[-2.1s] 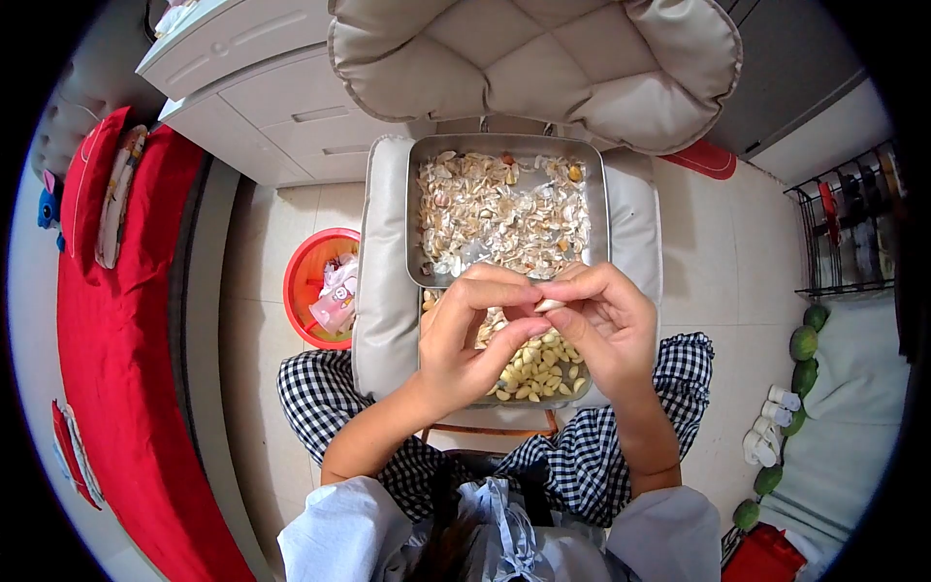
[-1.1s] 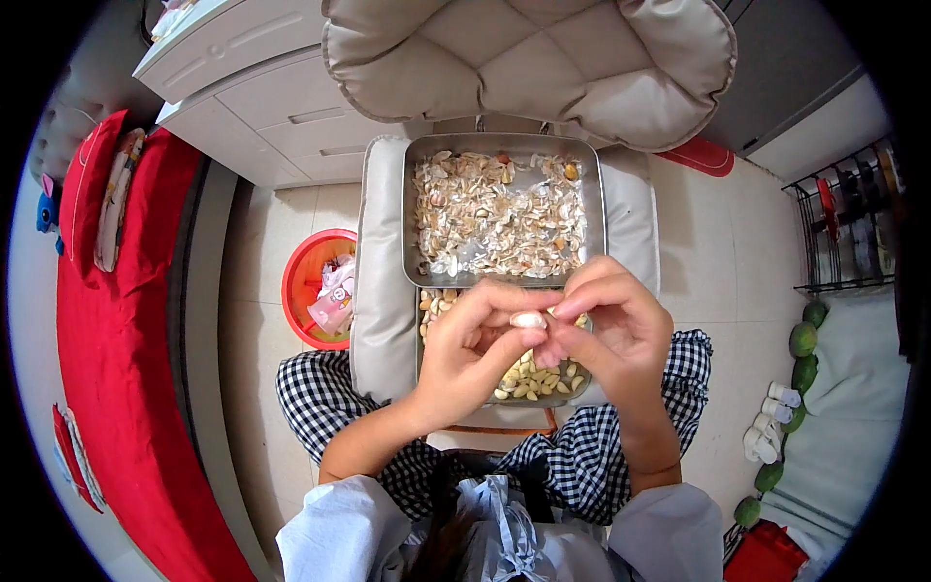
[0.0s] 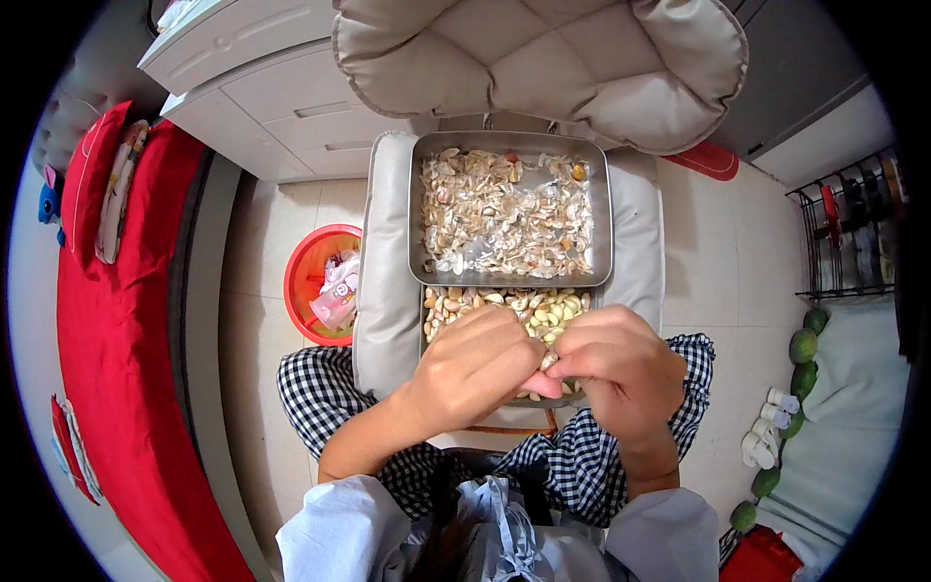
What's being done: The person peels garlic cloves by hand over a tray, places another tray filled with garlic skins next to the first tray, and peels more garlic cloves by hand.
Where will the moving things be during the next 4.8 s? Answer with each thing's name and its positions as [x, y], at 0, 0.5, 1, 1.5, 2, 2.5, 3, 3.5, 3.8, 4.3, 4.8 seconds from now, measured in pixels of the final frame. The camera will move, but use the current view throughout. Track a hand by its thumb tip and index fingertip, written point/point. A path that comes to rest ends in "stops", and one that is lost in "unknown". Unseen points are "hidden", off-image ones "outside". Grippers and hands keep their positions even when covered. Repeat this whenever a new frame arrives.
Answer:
garlic clove: [548, 361] [548, 342] [544, 323] [548, 310] [547, 318] [546, 327] [553, 357] [545, 344] [553, 359] [557, 366] [557, 366]
left hand: [557, 387]/[534, 358] [556, 369]/[529, 346] [536, 328]/[537, 331] [539, 318]/[556, 294] [536, 322]/[543, 293] [540, 336]/[556, 307] [544, 367]/[553, 335] [537, 344]/[551, 324] [542, 356]/[556, 335] [531, 355]/[551, 340] [524, 378]/[544, 338]
right hand: [560, 363]/[554, 354] [562, 339]/[557, 322] [546, 335]/[565, 298] [553, 311]/[570, 290] [552, 330]/[551, 302] [549, 339]/[574, 317] [549, 361]/[570, 344] [563, 354]/[584, 329] [558, 358]/[567, 338] [557, 360]/[570, 340] [557, 362]/[572, 352]

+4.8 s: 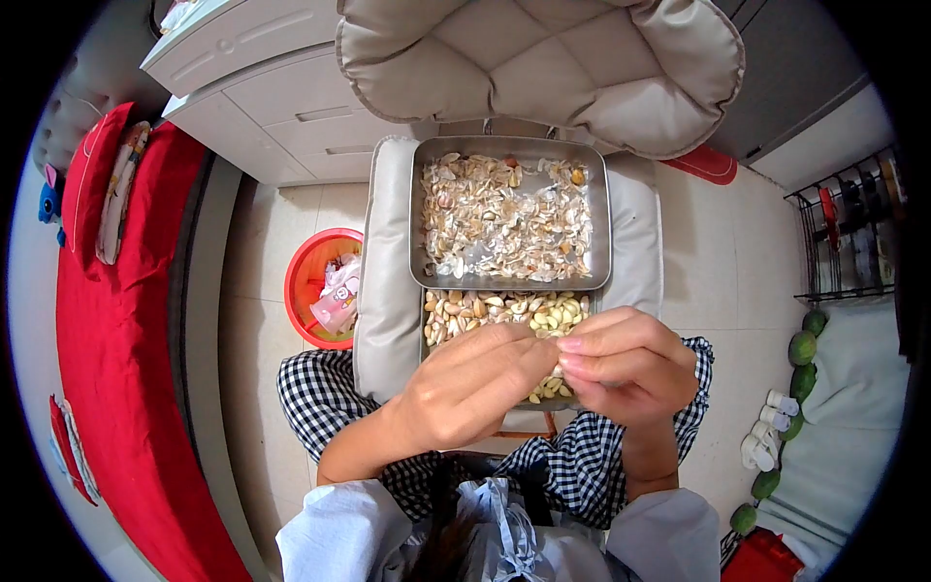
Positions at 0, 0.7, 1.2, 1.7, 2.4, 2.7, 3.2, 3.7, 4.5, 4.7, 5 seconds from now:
left hand: [526, 380]/[546, 340] [534, 372]/[549, 360] [537, 395]/[556, 347] [548, 373]/[560, 363] [555, 375]/[580, 352] [557, 373]/[578, 348] [543, 387]/[558, 338] [552, 369]/[557, 337] [549, 376]/[565, 351] [541, 375]/[560, 354] [554, 362]/[561, 343]
right hand: [559, 363]/[574, 353] [558, 369]/[571, 350] [567, 359]/[577, 343] [567, 371]/[581, 356] [555, 376]/[583, 342] [559, 379]/[591, 350] [570, 370]/[585, 356] [565, 368]/[586, 348] [581, 374]/[593, 352] [577, 369]/[590, 351] [579, 357]/[589, 336]

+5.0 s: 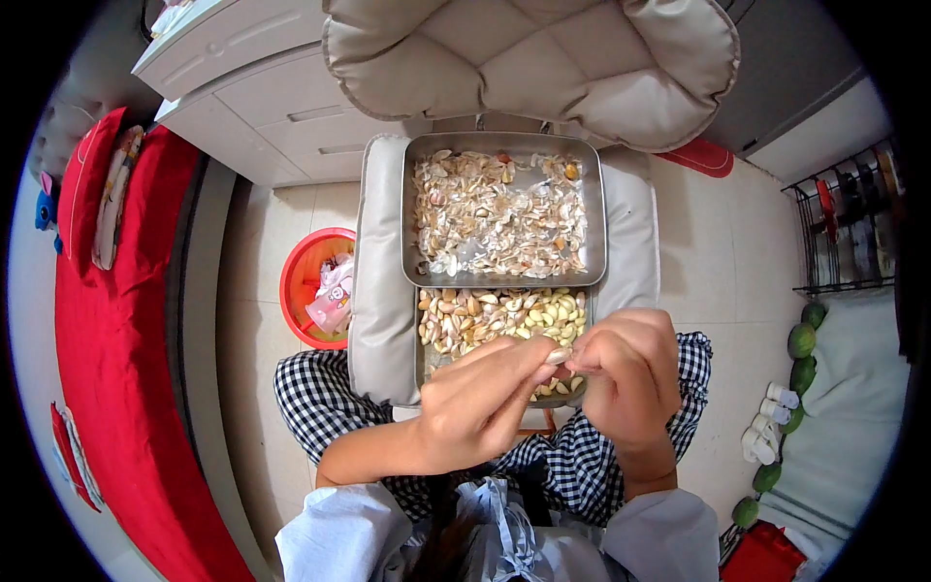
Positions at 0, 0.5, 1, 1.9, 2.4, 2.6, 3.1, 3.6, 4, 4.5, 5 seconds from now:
garlic clove: [557, 355] [538, 332] [552, 337] [531, 294] [528, 293] [533, 301] [525, 307] [533, 318] [538, 325] [535, 336] [547, 325]
left hand: [545, 362]/[552, 343] [527, 342]/[549, 315] [543, 335]/[556, 326] [511, 276]/[530, 294] [510, 276]/[520, 298] [515, 288]/[526, 301] [524, 310]/[531, 301] [534, 325]/[540, 312] [534, 326]/[541, 314] [537, 344]/[540, 334] [531, 316]/[546, 328]
right hand: [571, 357]/[580, 336] [554, 366]/[563, 349] [563, 339]/[570, 319] [565, 286]/[572, 259] [577, 272]/[583, 258] [556, 248]/[554, 211] [535, 317]/[537, 290] [551, 330]/[550, 302] [551, 323]/[558, 310] [569, 239]/[569, 217] [548, 347]/[563, 333]

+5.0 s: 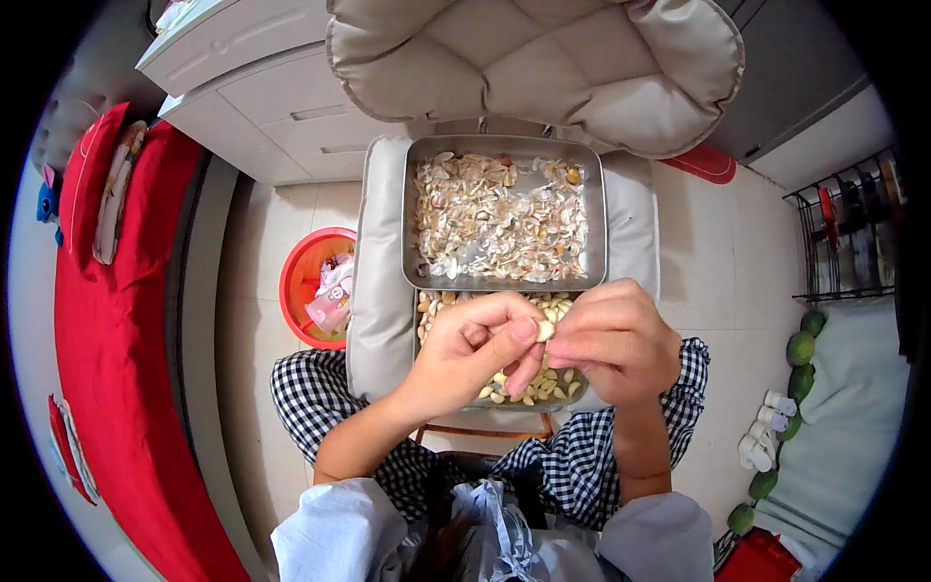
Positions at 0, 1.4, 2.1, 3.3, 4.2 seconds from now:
garlic clove: [544, 330] [516, 295] [540, 316] [522, 300] [548, 311]
left hand: [528, 321]/[543, 334] [506, 298]/[527, 285] [531, 313]/[543, 305] [509, 298]/[531, 284] [530, 318]/[542, 303]
right hand: [544, 353]/[560, 339] [545, 332]/[565, 318] [540, 321]/[557, 298] [562, 243]/[558, 218] [552, 304]/[563, 290]

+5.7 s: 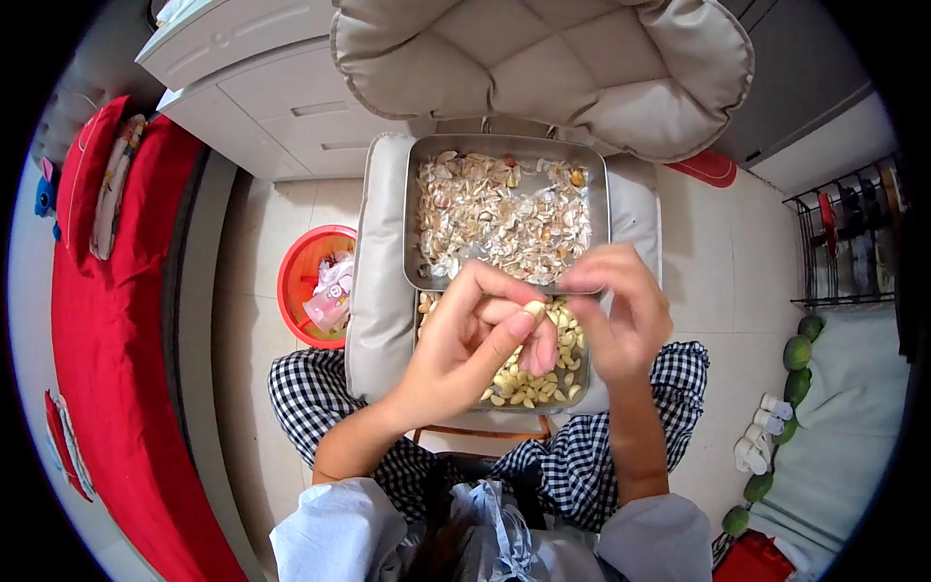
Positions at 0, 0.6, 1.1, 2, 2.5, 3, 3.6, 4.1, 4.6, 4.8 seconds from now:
garlic clove: [534, 310] [550, 329] [530, 302] [534, 275] [540, 321] [539, 350] [546, 328] [547, 344] [549, 340] [551, 333]
left hand: [527, 318]/[533, 297] [539, 334]/[541, 320] [523, 306]/[526, 282] [524, 274]/[532, 258] [536, 335]/[523, 298] [545, 362]/[543, 329] [511, 331]/[535, 326] [537, 347]/[541, 323] [540, 349]/[539, 320] [542, 346]/[542, 313]
right hand: [555, 312]/[573, 295] [551, 322]/[567, 306] [543, 328]/[565, 313] [547, 267]/[555, 244] [554, 325]/[567, 295] [536, 352]/[555, 334] [537, 343]/[558, 328] [547, 344]/[567, 319] [548, 343]/[566, 327] [551, 335]/[574, 313]

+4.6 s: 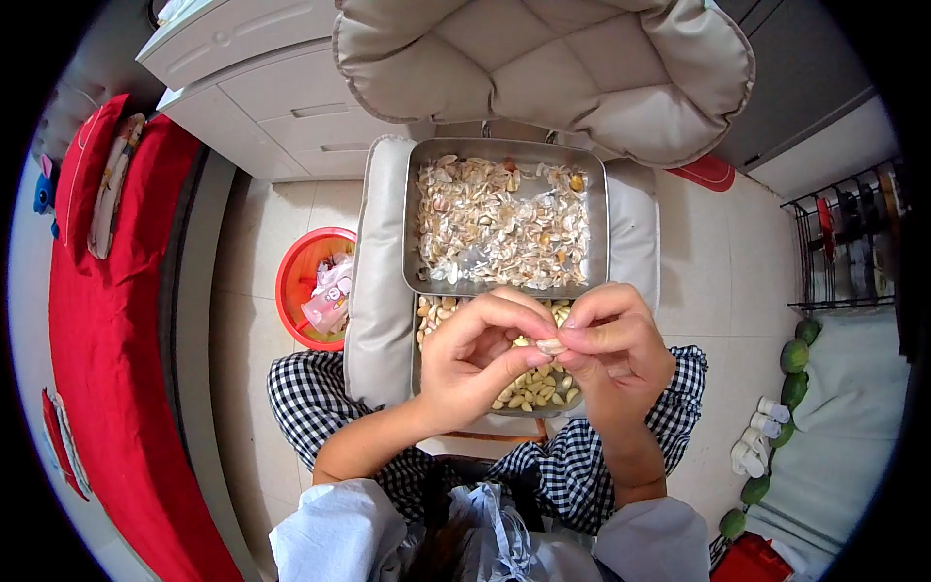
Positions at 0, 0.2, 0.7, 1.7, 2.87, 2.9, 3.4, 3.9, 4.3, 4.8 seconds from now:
garlic clove: [550, 346] [552, 340] [543, 333] [554, 331] [544, 311] [545, 314] [543, 312] hidden hidden hidden
left hand: [541, 356]/[541, 327] [544, 353]/[544, 320] [538, 344]/[533, 315] [544, 335]/[552, 309] [543, 326]/[533, 273] [545, 329]/[535, 274] [530, 301]/[538, 306] [482, 242]/[477, 255] [476, 311]/[467, 307] [498, 342]/[489, 336]
right hand: [550, 349]/[567, 334] [553, 342]/[576, 321] [541, 342]/[561, 319] [551, 325]/[567, 314] [567, 248]/[572, 227] [566, 246]/[568, 222] [536, 322]/[542, 289] [568, 326]/[560, 311] [557, 321]/[548, 305] [543, 322]/[538, 309]

